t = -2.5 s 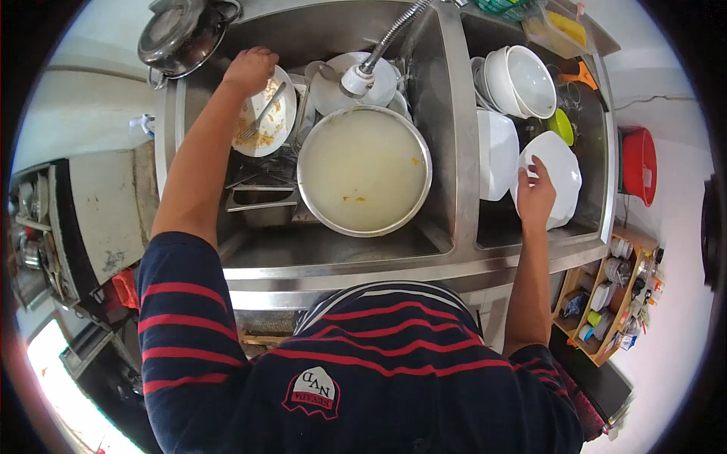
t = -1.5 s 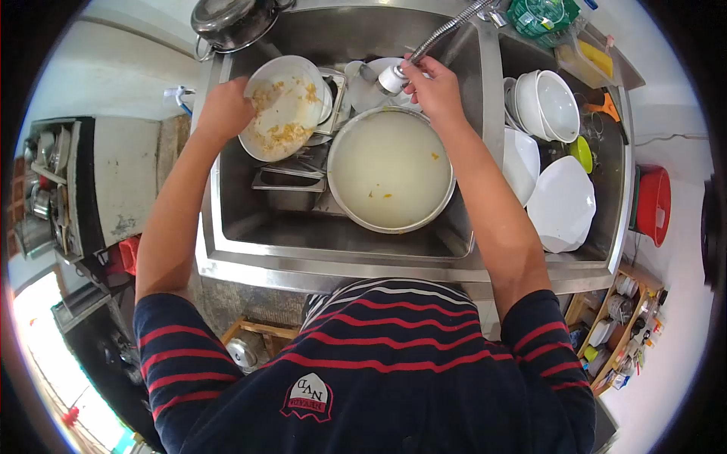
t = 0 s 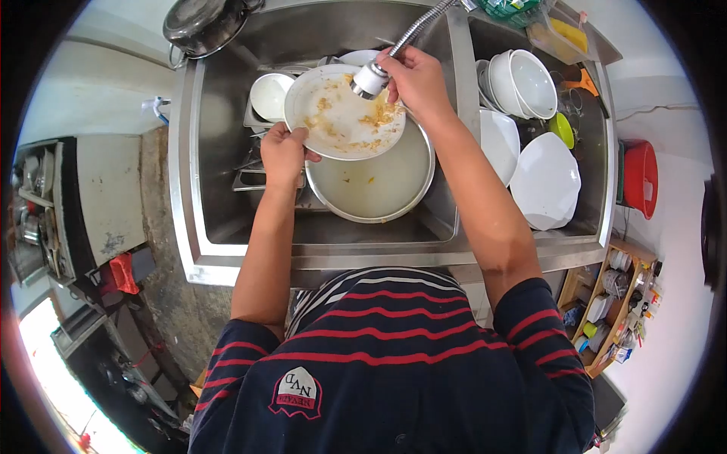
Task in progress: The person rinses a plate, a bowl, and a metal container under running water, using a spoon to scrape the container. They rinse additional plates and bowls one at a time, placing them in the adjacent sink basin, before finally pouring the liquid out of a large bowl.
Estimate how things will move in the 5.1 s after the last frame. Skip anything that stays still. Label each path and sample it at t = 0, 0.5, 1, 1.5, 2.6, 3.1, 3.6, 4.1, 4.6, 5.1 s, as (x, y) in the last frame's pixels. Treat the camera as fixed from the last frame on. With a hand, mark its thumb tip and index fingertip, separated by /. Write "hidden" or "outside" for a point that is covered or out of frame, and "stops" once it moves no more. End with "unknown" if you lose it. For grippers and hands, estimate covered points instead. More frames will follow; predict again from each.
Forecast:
round white plate: (344, 112) (334, 110) (343, 122) (353, 117) (335, 103) (326, 100) (343, 106) (335, 104) (324, 110) (342, 124)
flexible faucet with white spray head: (370, 79) (389, 92) (377, 79) (393, 87) (396, 91) (389, 87) (366, 76) (371, 79) (395, 86) (382, 77)
left hand: (304, 126)/(306, 124) (296, 125)/(298, 123) (298, 137)/(300, 135) (306, 130)/(309, 128) (303, 123)/(306, 112) (298, 112)/(297, 101) (294, 102)/(314, 101) (291, 100)/(308, 99) (283, 108)/(295, 106) (293, 114)/(312, 112)
right hand: (381, 56)/(379, 56) (397, 65)/(397, 63) (384, 59)/(387, 59) (399, 64)/(396, 61) (400, 66)/(397, 65) (394, 61)/(390, 64) (374, 50)/(369, 54) (375, 53)/(372, 58) (393, 67)/(395, 65) (381, 60)/(383, 58)

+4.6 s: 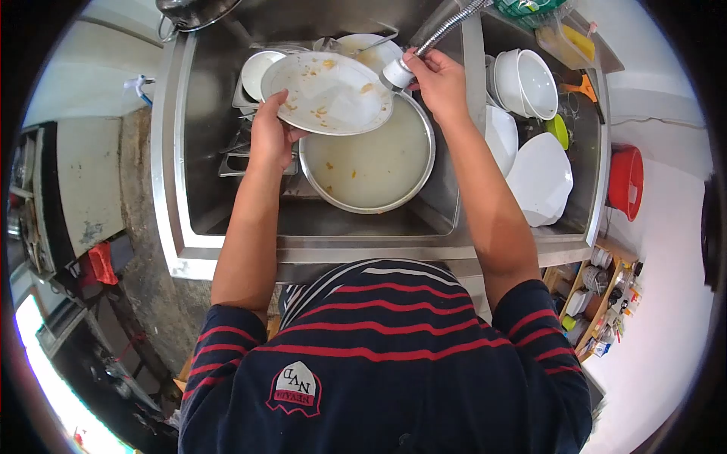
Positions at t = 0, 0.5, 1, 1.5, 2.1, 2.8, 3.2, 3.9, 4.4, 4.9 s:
round white plate: (327, 93) (345, 109) (362, 111) (366, 109) (354, 95) (353, 92) (331, 86) (355, 111) (368, 126) (371, 120)
flexible faucet with white spray head: (398, 74) (385, 64) (366, 57) (369, 61) (380, 68) (380, 68) (396, 80) (395, 73) (374, 60) (368, 60)
left hand: (284, 88)/(295, 87) (294, 95)/(312, 94) (301, 85)/(328, 89) (306, 83)/(335, 85) (291, 79)/(318, 77) (291, 82)/(317, 78) (277, 76)/(300, 74) (292, 82)/(316, 87) (312, 88)/(339, 93) (311, 85)/(339, 91)
right hand: (407, 54)/(407, 53) (395, 45)/(395, 44) (382, 33)/(379, 37) (386, 35)/(383, 38) (394, 42)/(391, 43) (398, 39)/(391, 44) (411, 54)/(406, 54) (403, 52)/(405, 54) (384, 39)/(387, 42) (383, 36)/(382, 38)

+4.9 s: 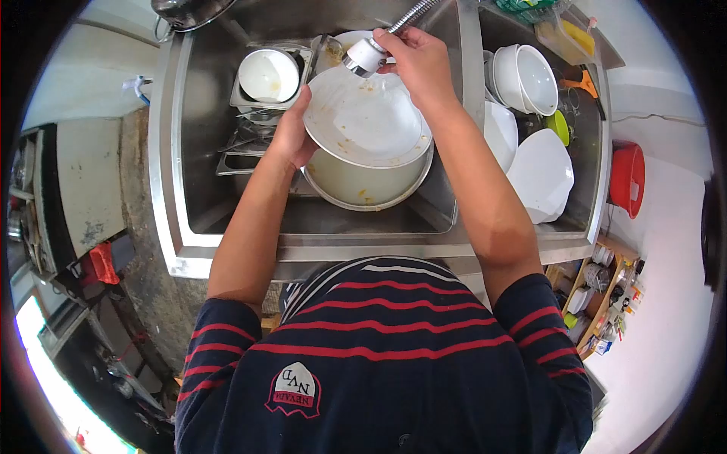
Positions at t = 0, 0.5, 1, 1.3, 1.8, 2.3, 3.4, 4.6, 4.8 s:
round white plate: (368, 117) (368, 116) (361, 118) (355, 97) (347, 95) (339, 94) (360, 115) (424, 166) (486, 155)
flexible faucet with white spray head: (363, 57) (369, 58) (379, 61) (374, 65) (372, 63) (407, 83) (393, 71) stops
left hand: (307, 83)/(335, 88) (308, 83)/(337, 88) (301, 82)/(326, 87) (301, 82)/(322, 82) unknown
right hand: (378, 32)/(378, 34) (382, 34)/(382, 38) (388, 39)/(391, 42) (388, 35)/(386, 40) (388, 32)/(383, 38) (418, 57)/(414, 58) (400, 51)/(399, 51) (486, 179)/(477, 169) (529, 186)/(523, 177)

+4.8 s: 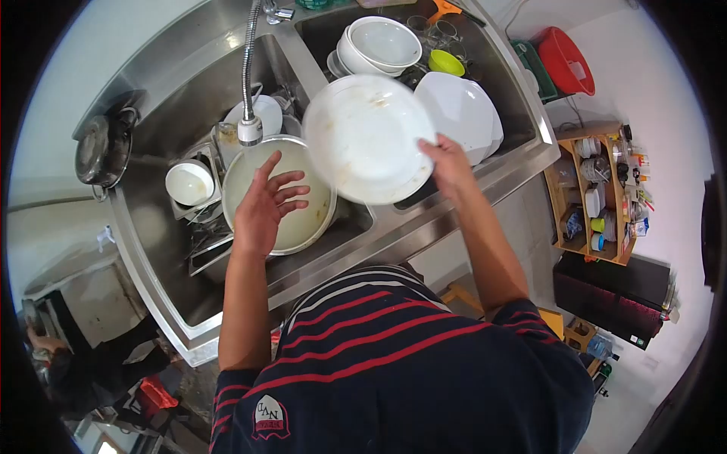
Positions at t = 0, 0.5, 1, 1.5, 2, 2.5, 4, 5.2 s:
round white plate: (369, 140) (463, 118) (461, 118) (458, 122) stops
small white bowl: (190, 184) (190, 184) (190, 184) (193, 182) (183, 182) (218, 180) (243, 164) (238, 166)
left hand: (253, 168)/(282, 155) (195, 235)/(198, 230) (188, 243)/(181, 240) (171, 179)/(167, 170) (165, 197)/(168, 200) (203, 200)/(211, 194) (207, 172)/(224, 164) (207, 173)/(226, 173)
right hand: (419, 139)/(413, 134) (495, 119)/(493, 117) (485, 117)/(497, 117) (492, 123)/(504, 117) (492, 121)/(503, 116) (503, 118)/(513, 114) (237, 114)/(235, 109) (240, 113)/(239, 107)

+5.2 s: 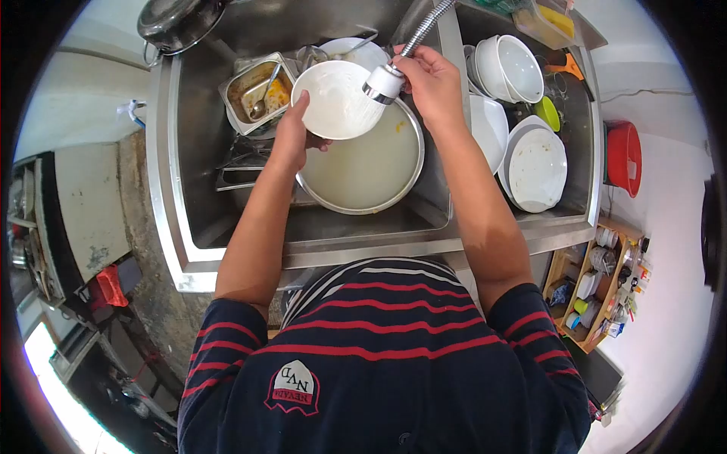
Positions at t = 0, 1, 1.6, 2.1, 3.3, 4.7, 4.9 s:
flexible faucet with white spray head: (384, 84) (372, 76) (380, 80) (384, 78) (384, 78) (343, 57) (341, 55)
small white bowl: (337, 100) (348, 119) (330, 101) (322, 117) (526, 70) (528, 61) (528, 61)
rectangular metal container: (259, 93) (259, 93) (259, 93) (259, 93) (259, 93) (275, 97) (286, 105)
metal spoon: (264, 95) (264, 95) (264, 95) (264, 95) (264, 95) (292, 101) (307, 103)
left hand: (306, 91)/(321, 101) (322, 119)/(327, 124) (296, 112)/(284, 64) (284, 135)/(259, 92) (327, 118)/(326, 104) (253, 125)/(254, 122) (263, 133)/(262, 132)
right hand: (398, 54)/(395, 47) (385, 52)/(385, 48) (394, 57)/(395, 50) (404, 98)/(411, 81) (540, 88)/(536, 96) (352, 40)/(353, 36) (350, 36)/(353, 33)

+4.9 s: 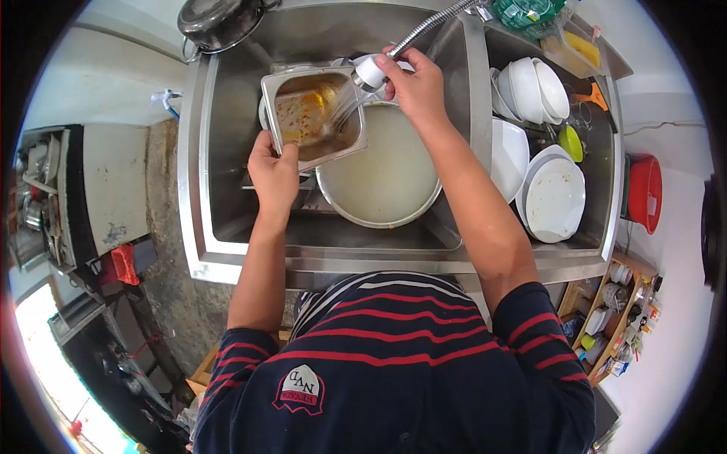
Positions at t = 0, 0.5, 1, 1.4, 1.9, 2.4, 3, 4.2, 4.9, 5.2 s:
flexible faucet with white spray head: (370, 74) (368, 73) (363, 66) (362, 73) (386, 88) (384, 84) (370, 79) (383, 85) stops
rectangular metal container: (315, 117) (344, 123) (350, 126) (344, 126) (323, 123) (318, 138) (346, 156) (339, 143) (291, 119) (265, 111)
metal spoon: (335, 117) (358, 122) (362, 122) (356, 128) (343, 105) (345, 134) (373, 156) (357, 138) (327, 102) (305, 109)
left hand: (291, 141)/(290, 139) (307, 145)/(306, 137) (309, 145)/(311, 135) (308, 143)/(310, 135) (294, 143)/(292, 137) (286, 151)/(287, 147) (305, 159)/(308, 153) (301, 152)/(303, 145) (253, 135)/(253, 133) (229, 128)/(225, 133)
right hand: (379, 56)/(383, 53) (380, 53)/(381, 51) (374, 47)/(376, 45) (374, 53)/(376, 51) (396, 69)/(397, 64) (393, 65)/(396, 62) (380, 57)/(384, 57) (391, 73)/(396, 65) (373, 94)/(387, 85) (313, 81)/(325, 68)

